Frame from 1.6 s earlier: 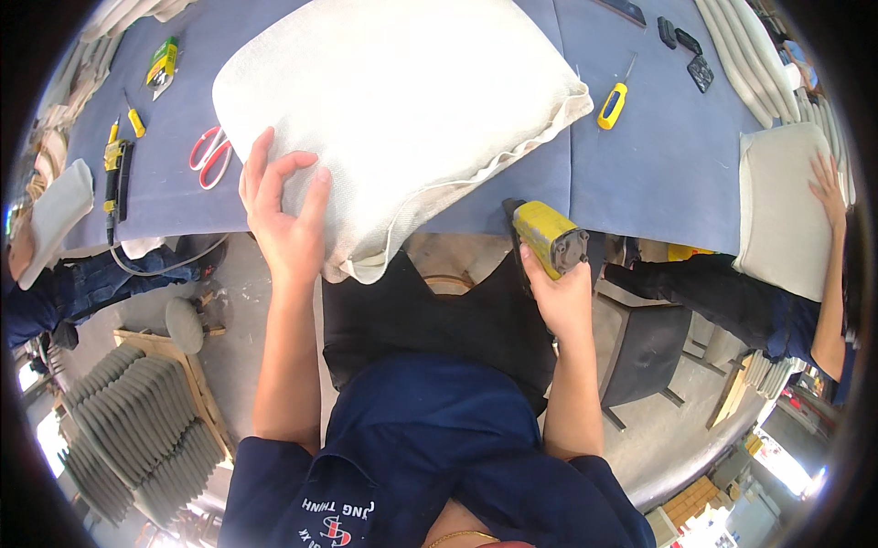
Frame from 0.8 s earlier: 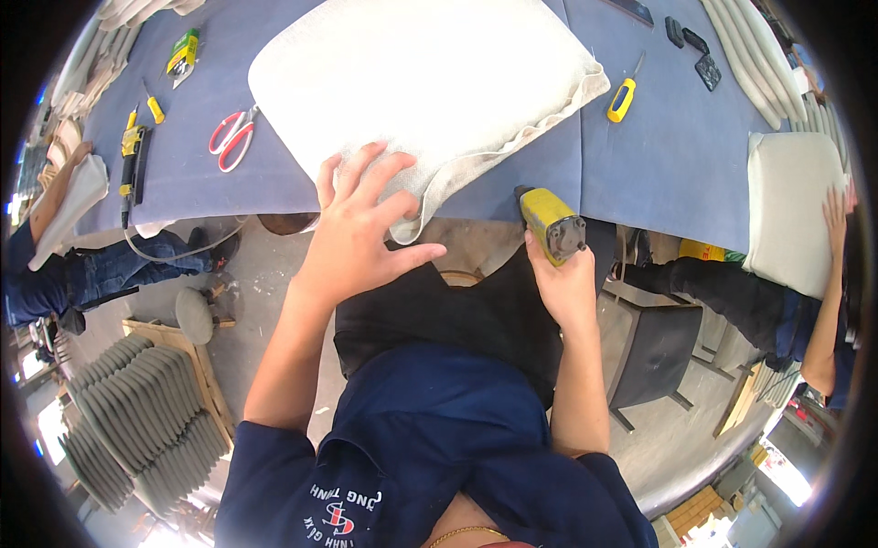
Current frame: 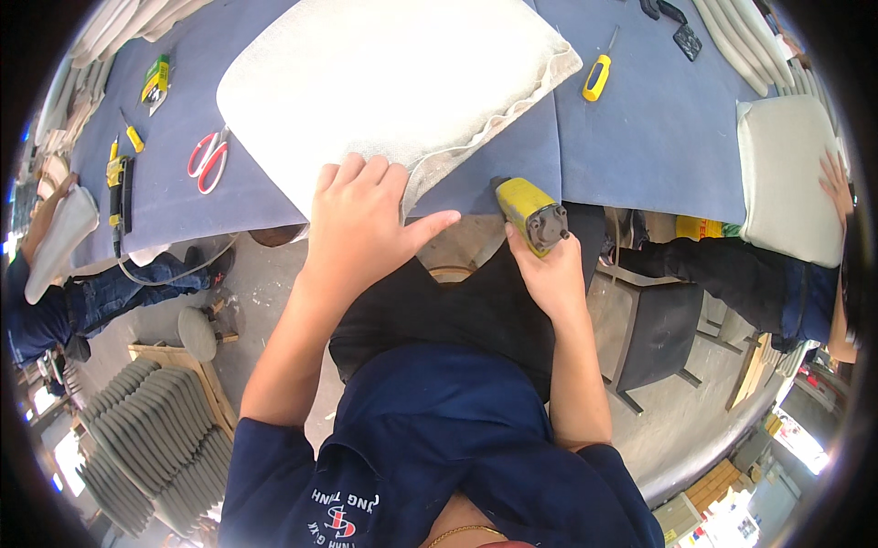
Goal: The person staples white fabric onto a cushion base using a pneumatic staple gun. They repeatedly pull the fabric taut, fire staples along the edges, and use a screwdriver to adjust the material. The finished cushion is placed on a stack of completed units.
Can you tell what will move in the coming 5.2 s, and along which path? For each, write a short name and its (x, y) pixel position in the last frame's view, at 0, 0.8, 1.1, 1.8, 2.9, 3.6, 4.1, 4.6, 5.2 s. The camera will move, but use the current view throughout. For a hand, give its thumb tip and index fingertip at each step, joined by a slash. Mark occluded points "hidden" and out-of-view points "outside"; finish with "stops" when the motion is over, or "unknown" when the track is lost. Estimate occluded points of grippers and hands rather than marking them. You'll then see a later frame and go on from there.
white fabric-covered cushion: (388, 89) (387, 97) (387, 91) (393, 91) outside (384, 22) (411, 74) (411, 81) (399, 84)
yellow pneumatic staple gun: (530, 215) (530, 216) (531, 216) (533, 218) (582, 203) (609, 158) stops
left hand: (427, 201)/(391, 204) (421, 181)/(388, 189) (423, 208)/(381, 211) (385, 177)/(350, 197) unknown
right hand: (510, 229)/(515, 223) (510, 231)/(516, 224) (510, 230)/(516, 223) (510, 232)/(516, 225) (568, 213)/(572, 213) (512, 168)/(516, 138) (462, 160)/(425, 155) (458, 136)/(416, 130) (457, 137)/(420, 135)

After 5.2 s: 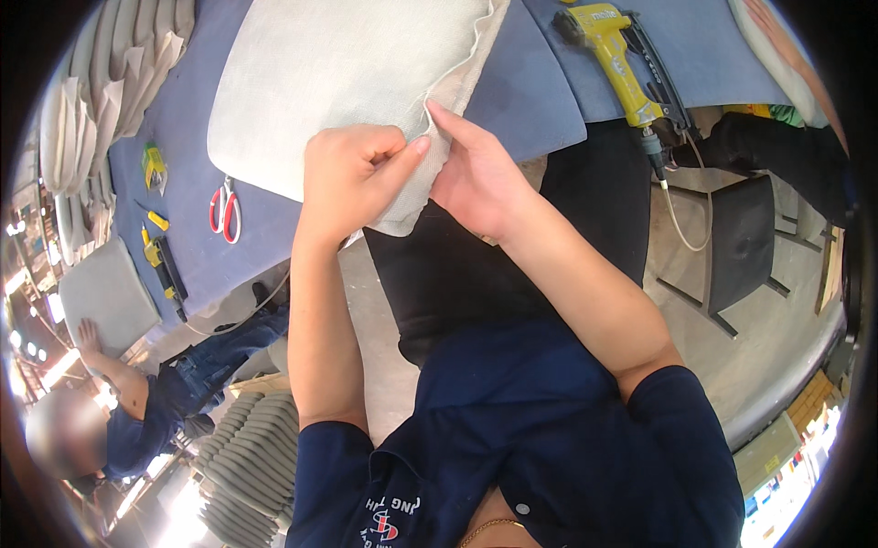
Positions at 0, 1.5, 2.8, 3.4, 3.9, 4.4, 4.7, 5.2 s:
white fabric-covered cushion: (350, 75) (358, 80) (133, 91) (130, 81) (351, 42) (375, 58) (370, 63) (368, 80)
long yellow-handled screwdriver: outside outside outside outside outside outside outside (579, 248)
left hand: (422, 143)/(384, 166) (371, 184)/(366, 192) (45, 188)/(51, 167) (47, 182)/(53, 159) (451, 141)/(429, 153) (468, 137)/(445, 152) (475, 136)/(452, 150) (461, 134)/(443, 145)
right hand: (438, 100)/(403, 112) (564, 84)/(542, 81) (565, 99)/(556, 90) (567, 100)/(558, 91) (563, 100)/(552, 87) outside outside (600, 276)/(607, 247)

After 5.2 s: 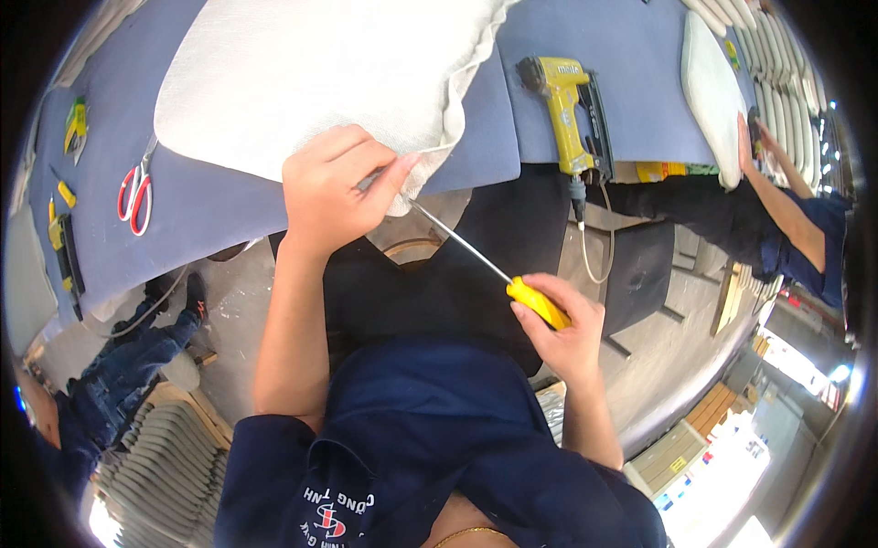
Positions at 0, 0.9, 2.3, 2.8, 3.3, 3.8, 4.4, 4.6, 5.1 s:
white fabric-covered cushion: (329, 79) (331, 95) (345, 76) (338, 81) (341, 81) (340, 79) (341, 69) (346, 62) (373, 19)
long yellow-handled screwdriver: (505, 279) (523, 251) (491, 256) (469, 265) (467, 276) (454, 275) (454, 274) (444, 269) (604, 201)
left hand: (407, 155)/(387, 163) (391, 154)/(378, 166) (400, 162)/(390, 163) (394, 158)/(380, 161) (391, 161)/(378, 164) (392, 159)/(380, 163) (396, 162)/(383, 167) (395, 163)/(383, 168) (387, 166)/(373, 174)
right hand: (516, 304)/(526, 279) (542, 283)/(544, 259) (484, 275)/(488, 252) (471, 281)/(461, 265) (469, 282)/(444, 277) (454, 286)/(434, 275) (450, 262)/(435, 299) (435, 268)/(423, 301) (540, 205)/(532, 193)

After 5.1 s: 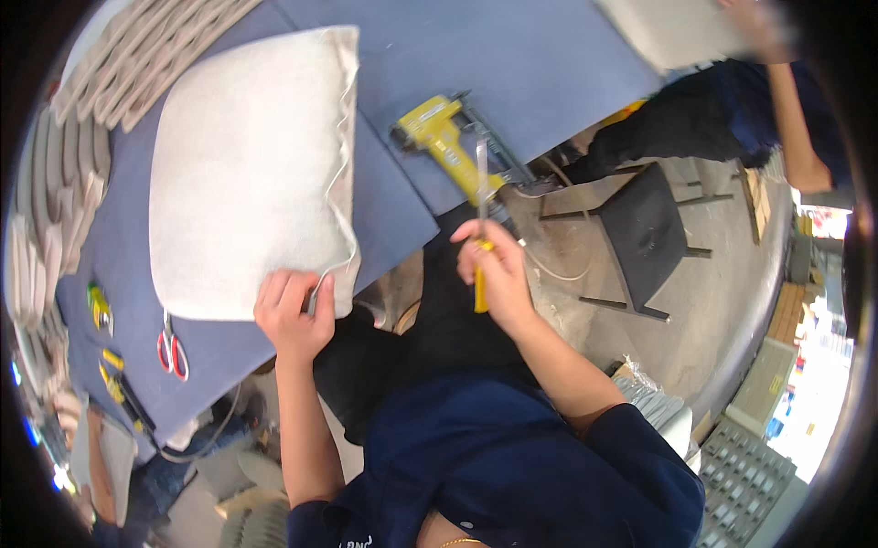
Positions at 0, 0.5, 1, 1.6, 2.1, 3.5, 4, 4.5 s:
white fabric-covered cushion: (258, 175) (246, 176) (231, 177) (262, 177) (244, 178) (149, 364) (175, 276) (85, 258)
long yellow-handled screwdriver: (483, 236) (579, 240) (495, 87) (487, 101) stops
left hand: (325, 278)/(316, 290) (336, 277)/(326, 286) (334, 283)/(324, 287) (178, 249)/(163, 252) (252, 309)/(256, 307) (117, 489)/(103, 445) (120, 455)/(106, 457) unknown
right hand: (468, 246)/(457, 239) (566, 250)/(569, 241) (512, 111)/(506, 80) (388, 190)/(392, 164) (335, 87)/(343, 25) (188, 235)/(186, 103) (265, 85)/(272, 35) (151, 51)/(189, 6)

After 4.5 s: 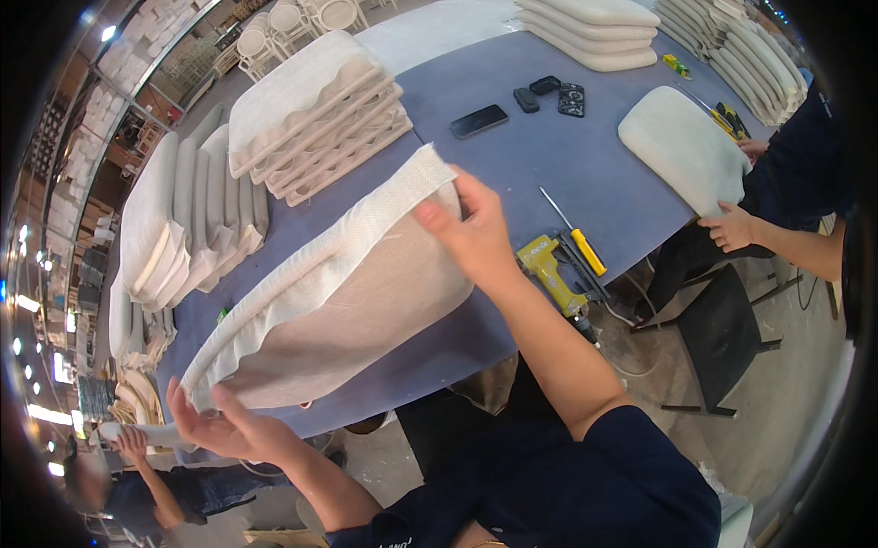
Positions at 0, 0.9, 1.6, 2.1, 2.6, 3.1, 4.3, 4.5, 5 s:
white fabric-covered cushion: (340, 295) (403, 360) (404, 385) (391, 382) (386, 337) (431, 317) (436, 310) (418, 303) (415, 301)
left hand: (214, 388)/(175, 383) (509, 426)/(522, 404) (518, 500)/(536, 476) (232, 505)/(260, 505) (400, 416)/(351, 371) (432, 316)/(440, 269) (450, 308)/(443, 257) (479, 275)/(420, 235) (416, 265)/(418, 237)
right hand: (406, 211)/(409, 178) (479, 359)/(487, 317) (497, 384)/(498, 362) (518, 368)/(531, 400) (485, 328)/(489, 226) (474, 259)/(450, 234) (462, 258)/(461, 243) (466, 260)/(466, 243) (465, 250)/(461, 238)

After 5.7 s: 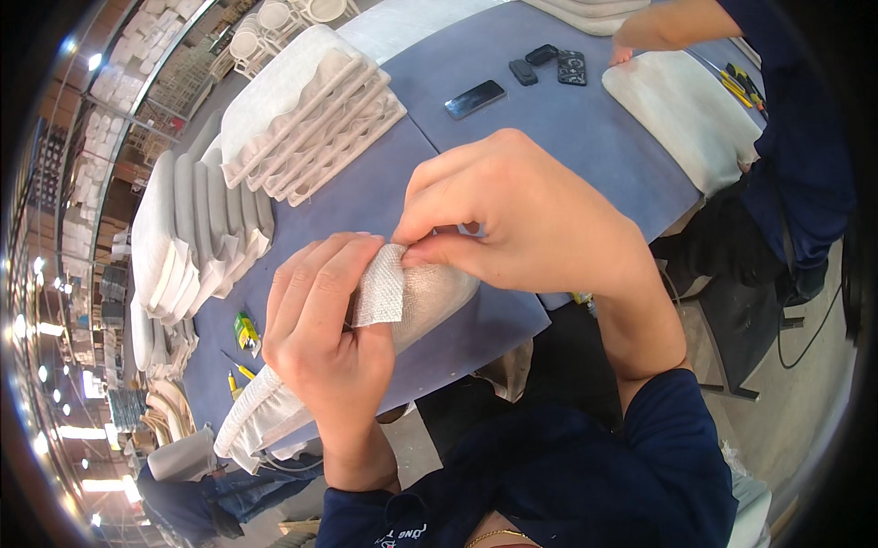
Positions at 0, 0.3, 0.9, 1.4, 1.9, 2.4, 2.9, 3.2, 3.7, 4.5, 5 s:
white fabric-covered cushion: (370, 322) (364, 323) (271, 365) (272, 349) (273, 348) (286, 359) (284, 362) (280, 370) stops
left hand: (377, 286)/(365, 244) (406, 262)/(375, 234) (359, 256)/(359, 227) (347, 229)/(347, 210) (358, 233)/(355, 213) (374, 226)/(362, 214) (367, 233)/(357, 215) (367, 233)/(357, 216) (364, 231)/(354, 214) (361, 229)/(352, 213) (361, 236)/(356, 221)
right hand: (422, 252)/(410, 238) (417, 251)/(431, 239) unknown

